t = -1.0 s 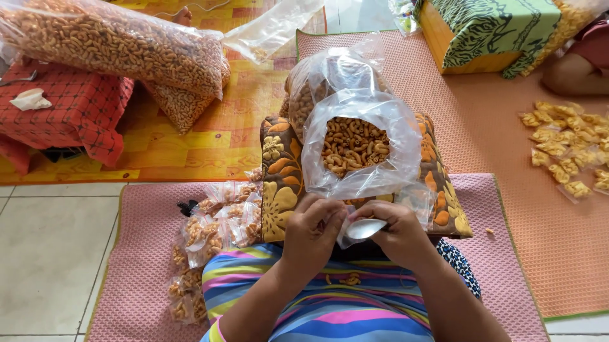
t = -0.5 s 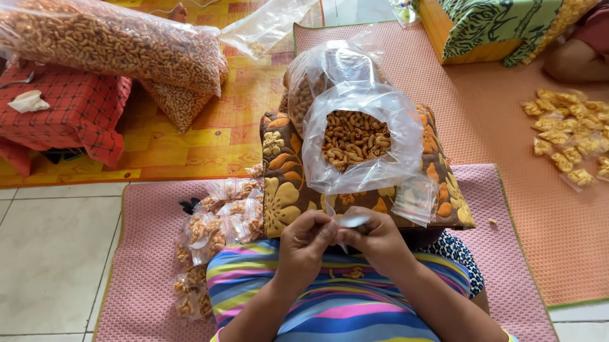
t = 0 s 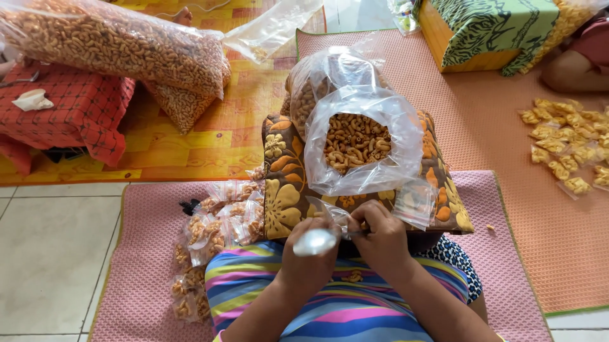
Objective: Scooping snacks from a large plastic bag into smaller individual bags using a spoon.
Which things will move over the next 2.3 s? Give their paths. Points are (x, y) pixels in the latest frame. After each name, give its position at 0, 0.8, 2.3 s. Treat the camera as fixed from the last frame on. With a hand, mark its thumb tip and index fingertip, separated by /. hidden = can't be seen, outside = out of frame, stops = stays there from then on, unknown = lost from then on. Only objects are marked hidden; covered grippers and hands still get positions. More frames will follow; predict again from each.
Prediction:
metal spoon: (318, 241) (374, 145) (369, 178)
small clear plastic bag: (336, 218) (293, 230) (357, 204)
left hand: (339, 240)/(342, 225) (304, 241)/(305, 237) (363, 230)/(360, 181)
right hand: (351, 220)/(356, 220) (364, 164)/(368, 165) (400, 217)/(390, 204)

